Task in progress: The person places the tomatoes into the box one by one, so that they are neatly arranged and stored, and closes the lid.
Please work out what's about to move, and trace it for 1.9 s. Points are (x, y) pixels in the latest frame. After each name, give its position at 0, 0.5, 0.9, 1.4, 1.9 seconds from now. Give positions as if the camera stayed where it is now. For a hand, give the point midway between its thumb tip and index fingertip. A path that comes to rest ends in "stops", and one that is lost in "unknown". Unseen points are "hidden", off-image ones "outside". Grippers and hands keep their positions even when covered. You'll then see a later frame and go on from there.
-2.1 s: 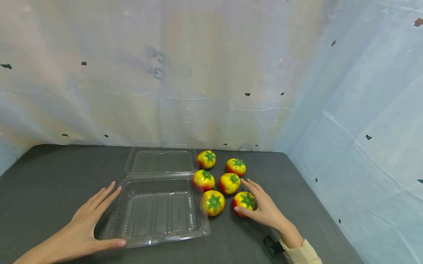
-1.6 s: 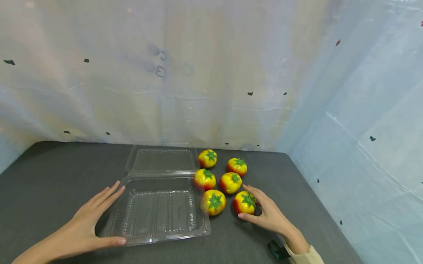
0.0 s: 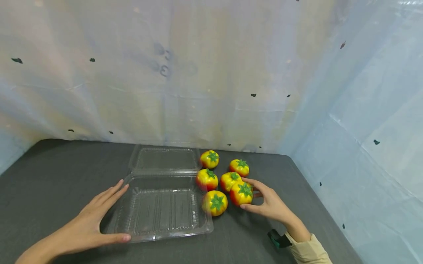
yellow-red tomato: (241, 194) (236, 187) (231, 185) (222, 180) (212, 180)
right hand: (239, 193) (234, 187) (228, 183) (219, 180) (210, 180)

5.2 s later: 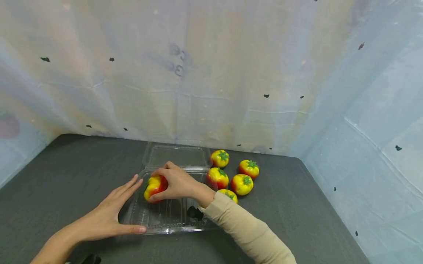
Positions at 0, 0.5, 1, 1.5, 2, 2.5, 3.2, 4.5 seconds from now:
right hand: (147, 189) (146, 189) (149, 190) (157, 185) (173, 177) (188, 176) (211, 177) (221, 193)

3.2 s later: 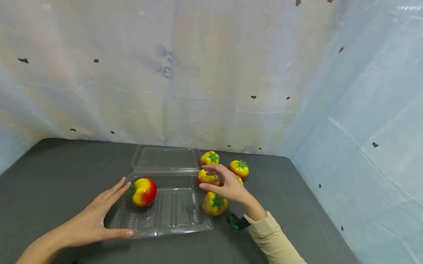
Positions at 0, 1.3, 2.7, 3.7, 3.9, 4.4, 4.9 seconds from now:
yellow-red tomato: (215, 204) (215, 204) (218, 201) (218, 179) (213, 176) (204, 174) (197, 172)
right hand: (200, 178) (211, 194) (213, 200) (216, 180) (212, 176) (204, 173) (195, 171)

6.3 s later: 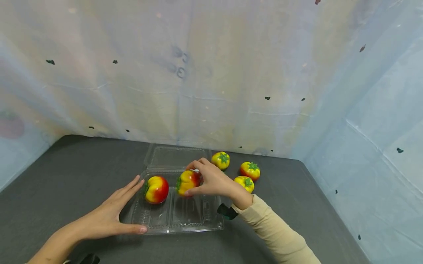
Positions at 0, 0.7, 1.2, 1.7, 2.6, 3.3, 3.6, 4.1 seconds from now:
yellow-red tomato: (189, 183) (181, 188) stops
right hand: (183, 183) (174, 187) (171, 187) (176, 188) (174, 185) (187, 180) (196, 177) (213, 175)

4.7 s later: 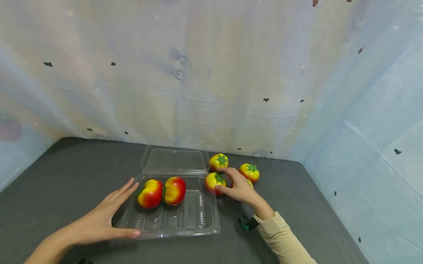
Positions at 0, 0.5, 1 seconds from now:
yellow-red tomato: (215, 183) (215, 182) (223, 179)

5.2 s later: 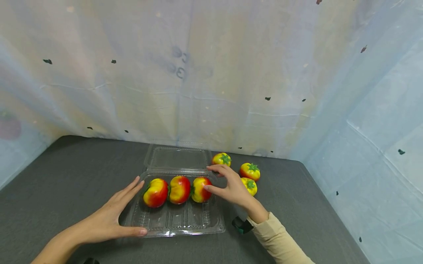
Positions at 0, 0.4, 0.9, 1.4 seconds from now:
right hand: (203, 179) (211, 168) (216, 160) (219, 157)

